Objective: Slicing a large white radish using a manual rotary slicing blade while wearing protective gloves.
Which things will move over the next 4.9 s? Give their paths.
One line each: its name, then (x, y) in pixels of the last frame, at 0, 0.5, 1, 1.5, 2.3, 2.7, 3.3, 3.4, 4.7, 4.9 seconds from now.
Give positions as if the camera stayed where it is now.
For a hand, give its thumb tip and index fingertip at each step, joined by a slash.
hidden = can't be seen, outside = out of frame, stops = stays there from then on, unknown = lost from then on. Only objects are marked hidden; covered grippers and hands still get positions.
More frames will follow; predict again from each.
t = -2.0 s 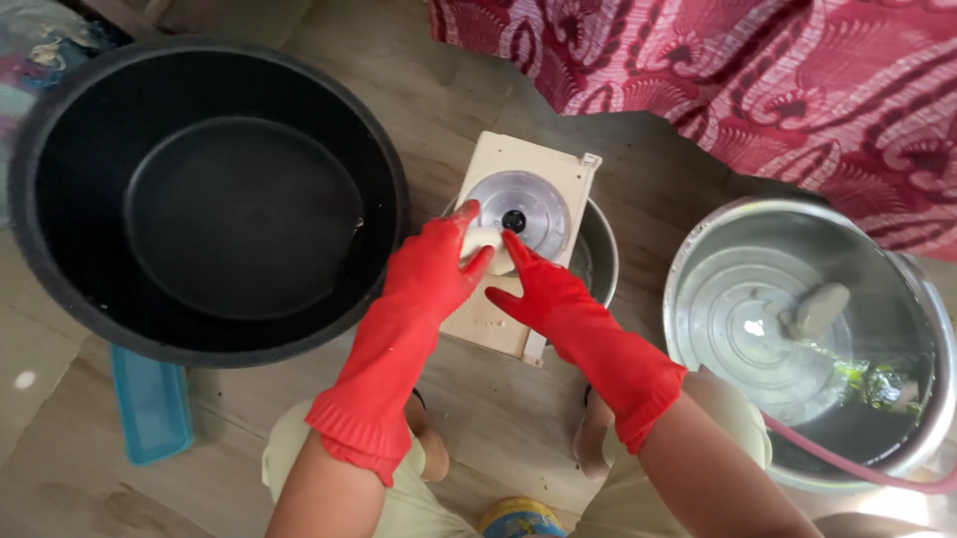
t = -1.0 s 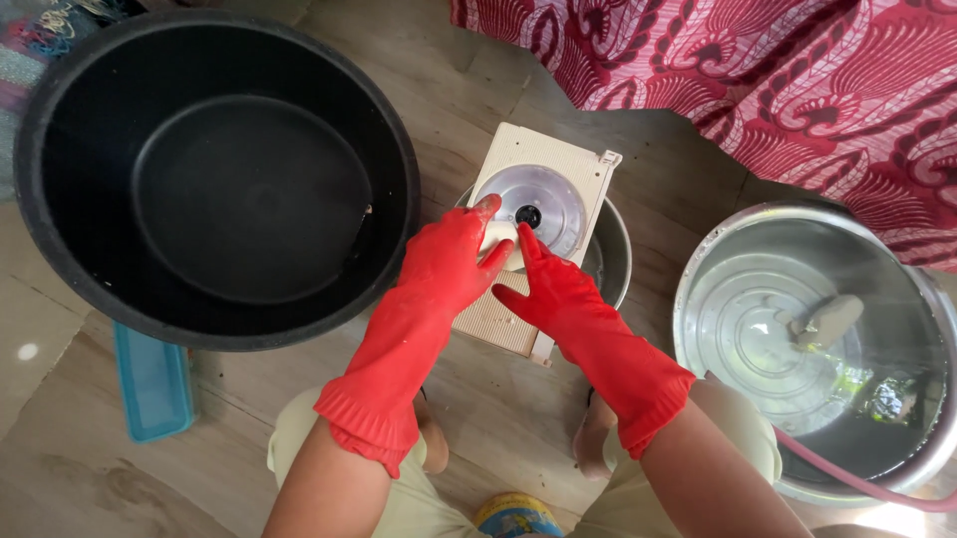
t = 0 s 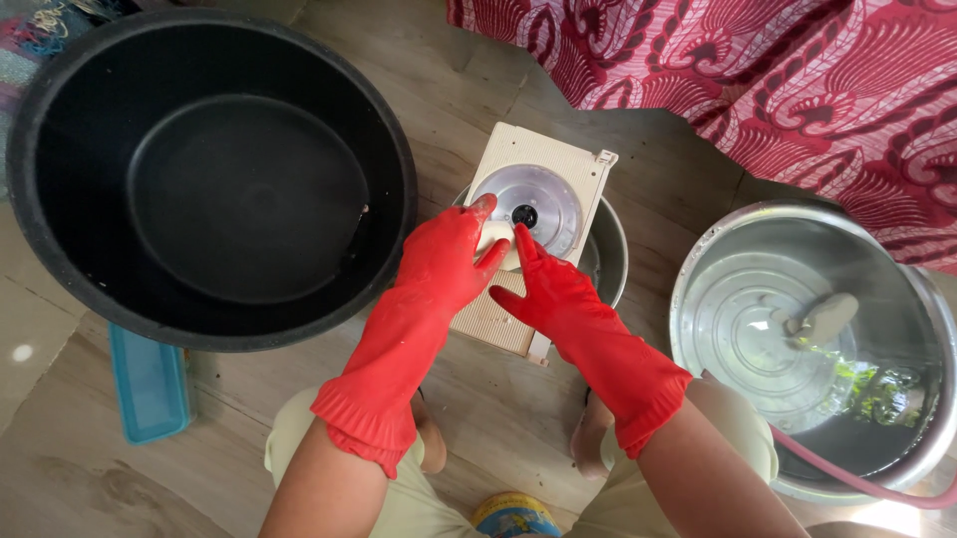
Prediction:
peeled white radish: (498, 239) (498, 237) (496, 238) (496, 239) (498, 241) (500, 240) (482, 243) (481, 243) (494, 286) (494, 284)
left hand: (501, 245)/(491, 202) (502, 244)/(492, 203) (500, 245)/(490, 202) (500, 246)/(491, 203) (502, 247)/(492, 204) (503, 246)/(493, 202) (491, 262)/(478, 198) (498, 268)/(483, 204) (531, 268)/(506, 255) (533, 267)/(508, 253)
right hand: (497, 280)/(521, 227) (498, 279)/(521, 225) (498, 281)/(521, 228) (497, 280)/(520, 227) (496, 283)/(520, 228) (498, 285)/(522, 231) (495, 284)/(518, 234) (498, 283)/(519, 236) (529, 265)/(571, 269) (531, 263)/(572, 266)

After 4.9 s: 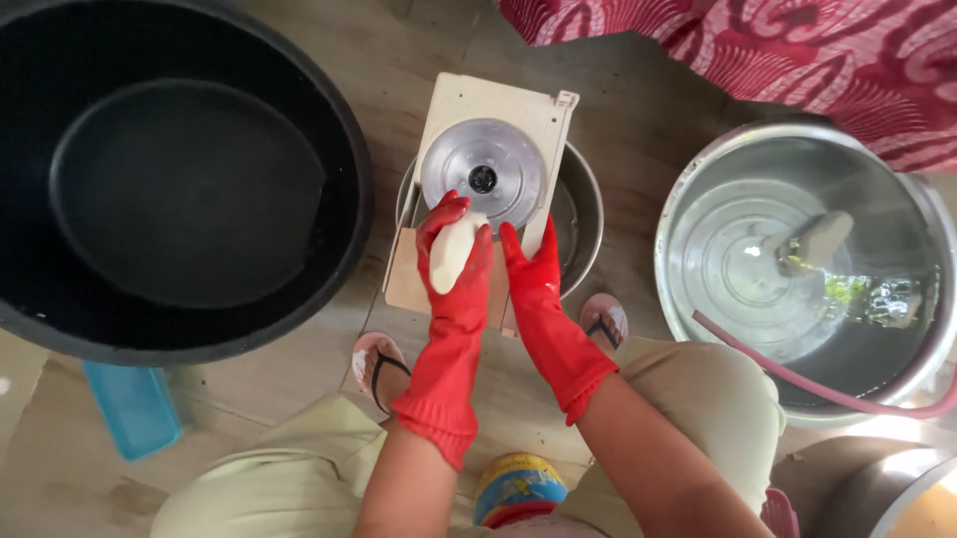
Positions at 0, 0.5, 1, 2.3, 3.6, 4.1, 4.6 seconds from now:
peeled white radish: (453, 251) (451, 259) (449, 268) (450, 221) (445, 239) (438, 262) (435, 261)
left hand: (495, 226)/(464, 215) (490, 242)/(465, 227) (490, 239)/(468, 223) (494, 201)/(458, 188) (493, 216)/(455, 203) (486, 241)/(447, 225) (469, 246)/(446, 221)

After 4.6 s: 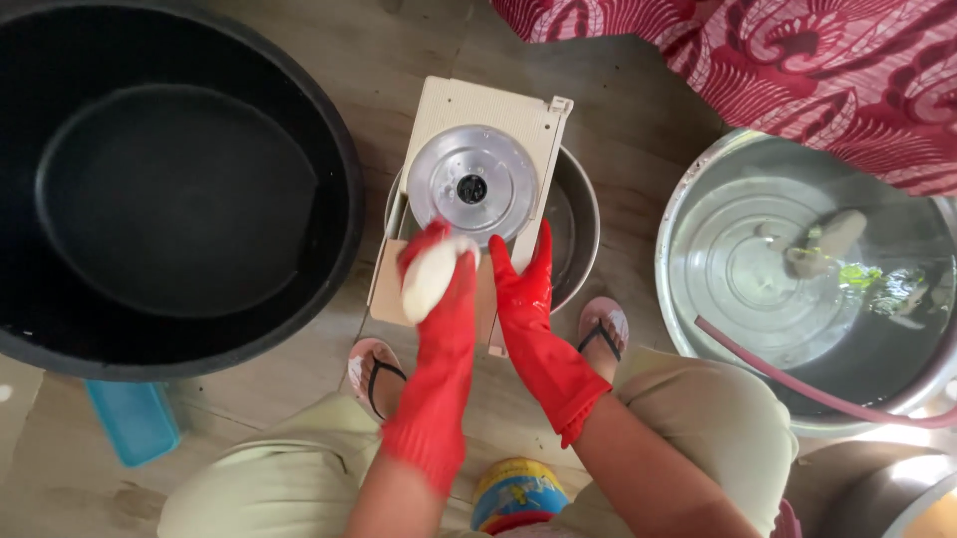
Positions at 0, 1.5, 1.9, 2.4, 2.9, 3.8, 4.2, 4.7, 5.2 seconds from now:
peeled white radish: (431, 276) (429, 282) (425, 300) (428, 297) (448, 219) (462, 253) (450, 308) stops
left hand: (466, 260)/(440, 236) (474, 261)/(447, 241) (473, 274)/(436, 263) (478, 272)/(438, 257) (481, 209)/(424, 162) (496, 241)/(475, 231) (493, 291)/(469, 281) (486, 290)/(460, 280) (485, 292)/(458, 281)

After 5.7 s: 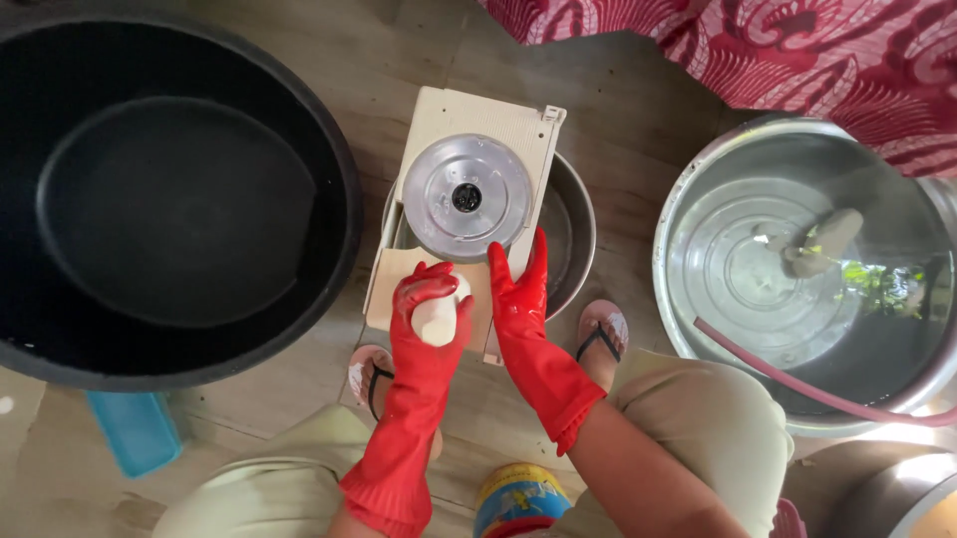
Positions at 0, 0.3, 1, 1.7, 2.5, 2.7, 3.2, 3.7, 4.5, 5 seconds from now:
peeled white radish: (437, 315) (455, 232) (438, 302) (447, 269) (444, 278) (441, 277) (436, 283) (431, 293) (447, 236) (446, 225)
left hand: (481, 301)/(451, 291) (495, 224)/(466, 212) (478, 290)/(451, 278) (488, 257)/(458, 247) (486, 272)/(452, 257) (483, 263)/(450, 255) (478, 271)/(441, 262) (476, 277)/(440, 265) (490, 229)/(458, 220) (489, 220)/(455, 210)

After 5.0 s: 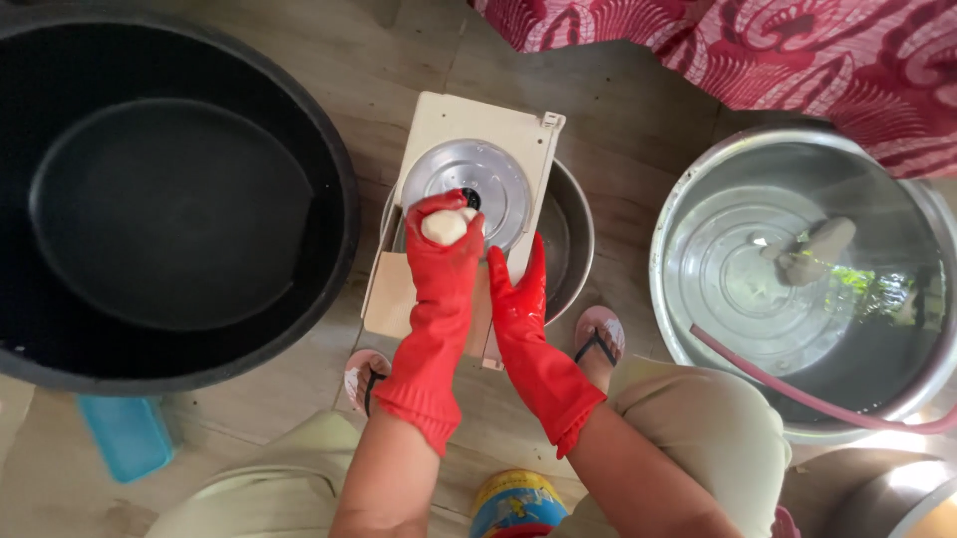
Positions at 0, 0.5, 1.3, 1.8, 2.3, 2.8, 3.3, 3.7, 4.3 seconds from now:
peeled white radish: (446, 226) (445, 214) (451, 257) (444, 290) (440, 310) (434, 314) (434, 312) (445, 266) (425, 310)
left hand: (489, 221)/(456, 211) (486, 203)/(451, 189) (494, 260)/(474, 228) (476, 274)/(463, 271) (476, 288)/(467, 285) (474, 289)/(462, 290) (473, 287)/(461, 289) (475, 242)/(470, 248) (459, 279)/(456, 289)

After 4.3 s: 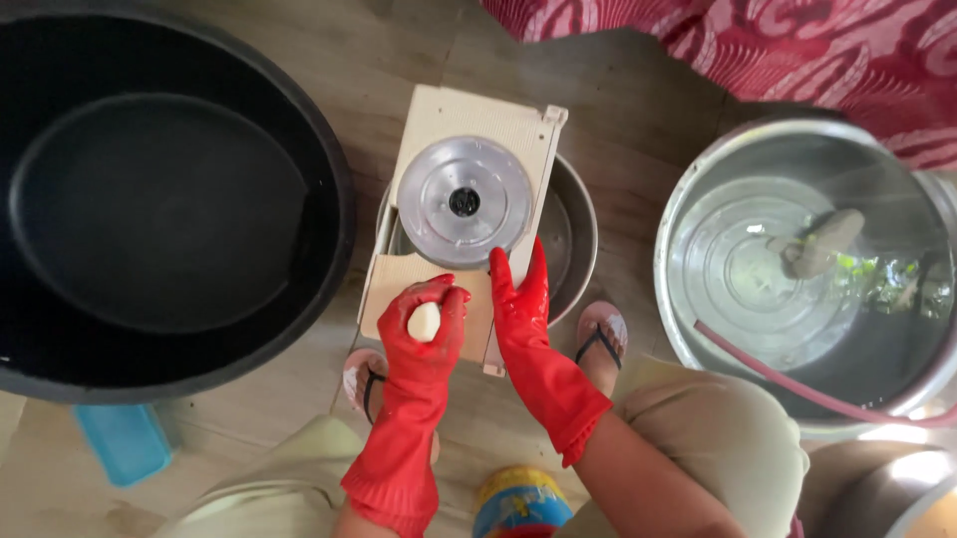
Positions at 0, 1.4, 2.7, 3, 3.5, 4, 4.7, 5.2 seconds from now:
peeled white radish: (425, 321) (436, 246) (429, 280) (430, 286) (427, 269) (424, 256) (418, 299) (412, 304)
left hand: (459, 289)/(457, 299) (473, 219)/(464, 225) (463, 253)/(456, 259) (459, 257)/(453, 267) (454, 240)/(445, 250) (461, 228)/(453, 240) (449, 266)/(443, 277) (445, 269)/(444, 283)

